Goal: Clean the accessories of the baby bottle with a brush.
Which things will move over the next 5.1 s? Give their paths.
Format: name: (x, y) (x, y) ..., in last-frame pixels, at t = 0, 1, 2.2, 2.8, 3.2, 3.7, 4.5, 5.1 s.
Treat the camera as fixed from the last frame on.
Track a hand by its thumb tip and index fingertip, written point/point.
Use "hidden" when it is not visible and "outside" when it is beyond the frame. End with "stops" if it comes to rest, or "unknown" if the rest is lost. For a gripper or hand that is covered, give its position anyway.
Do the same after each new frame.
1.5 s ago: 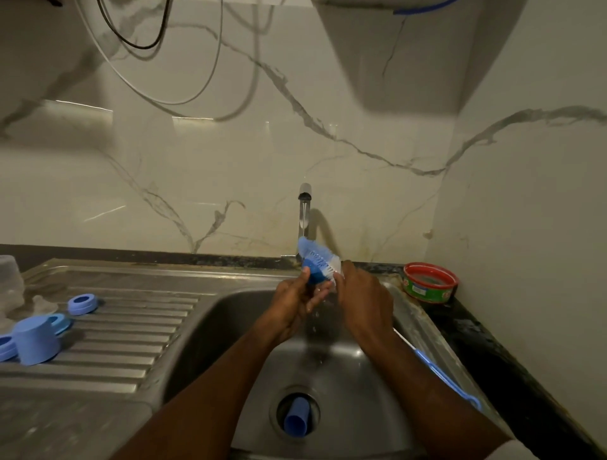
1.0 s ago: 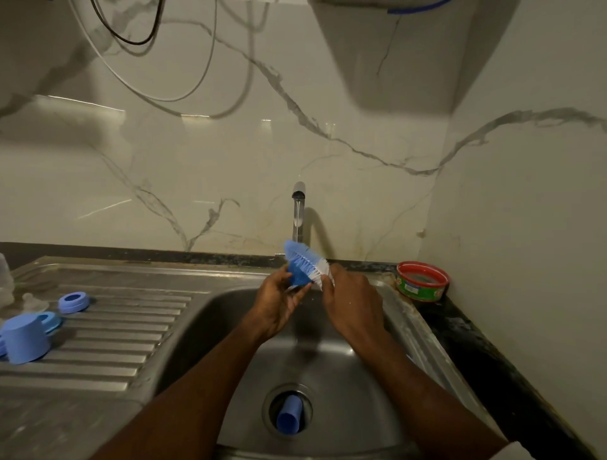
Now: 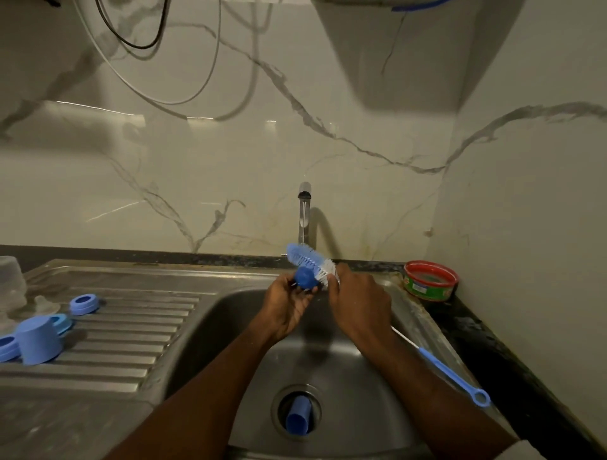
blue and white bottle brush: (313, 262) (305, 255) (316, 244) (296, 262) (298, 265) (345, 278) stops
dark blue translucent bottle cap: (305, 277) (295, 268) (311, 263) (294, 275) (292, 278) (303, 273) (294, 286) (299, 301)
left hand: (296, 275)/(307, 272) (297, 258)/(304, 258) (304, 266)/(313, 265) (292, 272)/(302, 267) (291, 274)/(302, 271) (290, 268)/(301, 270) (298, 285)/(289, 267) (304, 312)/(304, 285)
right hand: (329, 274)/(338, 270) (322, 273)/(329, 263) (332, 269)/(340, 251) (320, 275)/(324, 263) (320, 277)/(324, 274) (366, 298)/(369, 284) (368, 294)/(369, 285) (364, 293)/(366, 286)

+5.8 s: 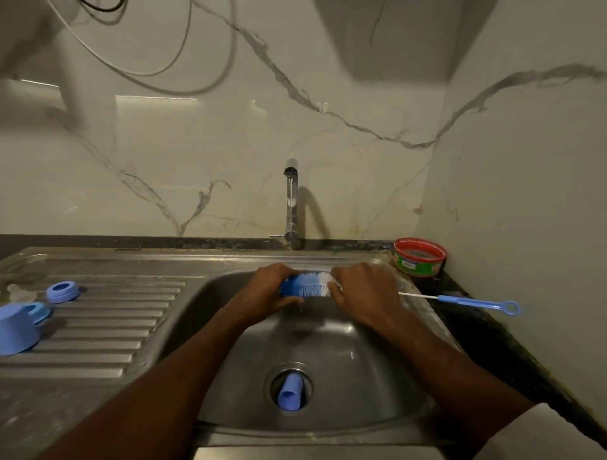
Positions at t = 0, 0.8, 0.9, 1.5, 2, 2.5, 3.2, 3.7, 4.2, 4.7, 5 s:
blue and white bottle brush: (314, 285) (319, 274) (318, 278) (308, 275) (317, 269) (315, 271) (307, 270) (305, 270) (313, 270) (309, 269) (300, 271)
dark blue translucent bottle cap: (289, 285) (300, 281) (294, 279) (286, 274) (295, 270) (295, 274) (283, 271) (284, 270) (288, 271) (288, 272) (280, 274)
left hand: (299, 297)/(297, 271) (300, 297)/(301, 265) (294, 292)/(295, 265) (291, 286)/(285, 260) (294, 283)/(296, 256) (293, 290)/(294, 262) (289, 281)/(284, 256) (292, 281)/(285, 254) (291, 284)/(287, 256) (294, 285)/(294, 255) (294, 284)/(286, 258)
right hand: (326, 279)/(332, 274) (332, 272)/(338, 265) (330, 274)/(339, 271) (323, 273)/(329, 271) (332, 268)/(337, 264) (333, 271)/(335, 265) (322, 271)/(326, 269) (320, 270)/(325, 268) (329, 273)/(332, 269) (324, 270)/(330, 267) (315, 273)/(321, 271)

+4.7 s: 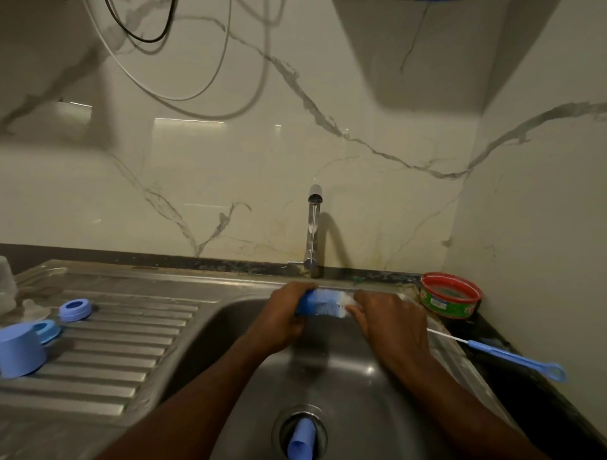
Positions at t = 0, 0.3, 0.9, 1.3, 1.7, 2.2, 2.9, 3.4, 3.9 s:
blue and white bottle brush: (329, 303) (319, 305) (324, 307) (327, 310) (331, 316) (324, 319) (327, 310) (325, 300) (316, 307)
dark blue translucent bottle cap: (306, 304) (298, 305) (302, 310) (295, 304) (288, 300) (297, 321) (303, 309) (294, 296) (297, 305)
left hand: (312, 318)/(314, 285) (312, 317)/(304, 287) (314, 325)/(307, 292) (298, 313)/(296, 287) (295, 312)/(290, 286) (307, 326)/(309, 298) (309, 317)/(308, 287) (304, 307)/(297, 280) (317, 321)/(301, 288)
right hand: (346, 304)/(352, 301) (336, 308)/(343, 306) (341, 303)/(351, 308) (343, 308)/(351, 299) (345, 310)/(353, 303) (338, 314)/(343, 303) (340, 306)/(348, 301) (342, 300)/(349, 295) (330, 306)/(336, 301)

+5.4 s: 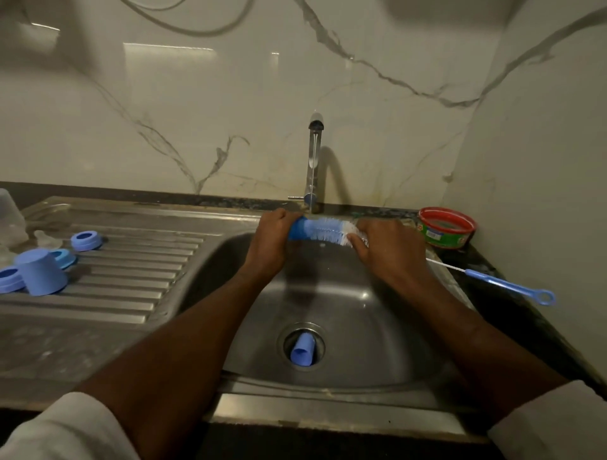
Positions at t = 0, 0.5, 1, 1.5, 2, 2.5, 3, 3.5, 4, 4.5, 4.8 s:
blue and white bottle brush: (331, 230) (351, 240) (350, 254) (349, 256) (348, 256) (347, 251) (344, 266) (337, 272) (341, 267) stops
dark blue translucent bottle cap: (299, 229) (304, 238) (306, 247) (307, 230) (309, 242) (309, 242) (300, 259) (299, 263) (298, 257) (304, 230) (307, 252)
left hand: (304, 243)/(303, 215) (311, 248)/(298, 227) (312, 255)/(301, 234) (310, 249)/(299, 228) (311, 254)/(302, 233) (315, 249)/(302, 222) (307, 269)/(297, 247) (307, 274)/(295, 251) (306, 269)/(291, 251) (311, 247)/(298, 227) (310, 256)/(299, 238)
right hand: (347, 233)/(357, 230) (365, 240)/(378, 237) (365, 252)/(377, 245) (362, 250)/(374, 243) (363, 252)/(375, 245) (361, 249)/(373, 242) (357, 260)/(369, 250) (350, 266)/(361, 253) (354, 262)/(367, 250) stops

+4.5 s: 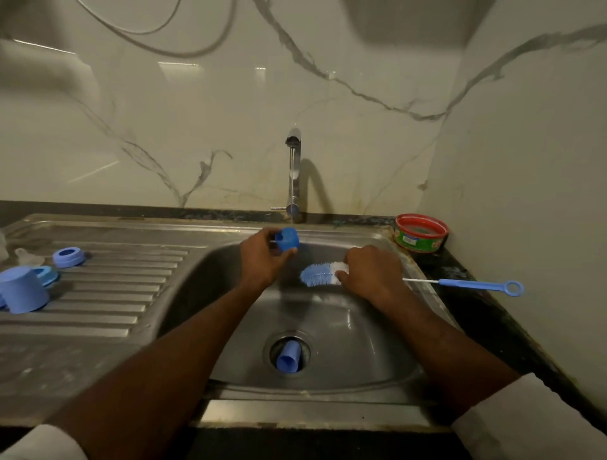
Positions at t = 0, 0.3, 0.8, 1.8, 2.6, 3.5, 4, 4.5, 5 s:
blue and white bottle brush: (324, 274) (324, 276) (326, 276) (317, 245) (319, 266) (99, 241) (173, 244) (312, 291) (316, 282)
dark blue translucent bottle cap: (286, 239) (290, 261) (291, 256) (278, 233) (273, 275) (65, 269) stops
left hand: (293, 256)/(280, 237) (293, 265)/(282, 248) (294, 265)/(284, 245) (290, 237)/(275, 226) (280, 279)/(261, 263) (64, 256)/(48, 238) (129, 236)/(113, 221) (292, 329)/(274, 319) (295, 354)/(286, 330)
right hand: (336, 268)/(346, 260) (334, 269)/(345, 260) (336, 269)/(348, 260) (332, 245)/(344, 238) (334, 262)/(346, 258) (125, 238)/(143, 229) (194, 240)/(211, 233) (328, 284)/(333, 270) (336, 279)/(342, 271)

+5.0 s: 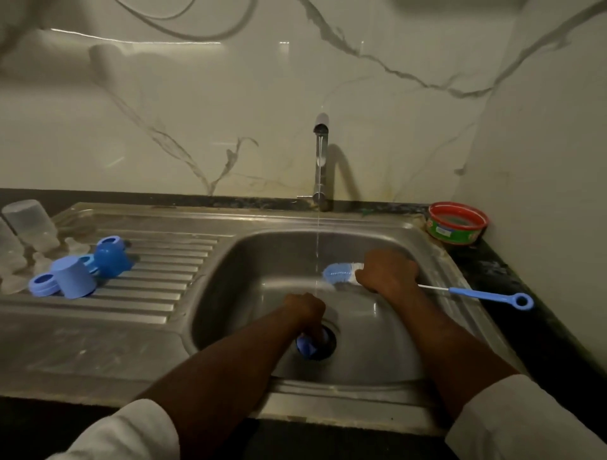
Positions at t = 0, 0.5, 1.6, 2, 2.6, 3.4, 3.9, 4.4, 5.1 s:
blue and white bottle brush: (343, 273) (347, 269) (323, 207) (338, 209) (334, 198) (339, 206) (335, 202) stops
narrow light blue bottle cap: (309, 344) (328, 219) (324, 225) (328, 223) (331, 222) (335, 228) (339, 230) (324, 220) (327, 215)
left hand: (321, 342)/(312, 318) (332, 225)/(326, 213) (320, 216)/(332, 225) (326, 223)/(333, 226) (326, 220)/(336, 222) (328, 234)/(324, 232) (344, 234)/(342, 238) (319, 219)/(325, 223) (322, 223)/(325, 221)
right hand: (364, 271)/(370, 263) (368, 264)/(374, 255) (350, 232)/(357, 220) (356, 224)/(365, 221) (357, 212)/(366, 206) (358, 222)/(366, 217) (355, 223)/(366, 215) (358, 215)/(364, 210) (360, 214)/(364, 212)

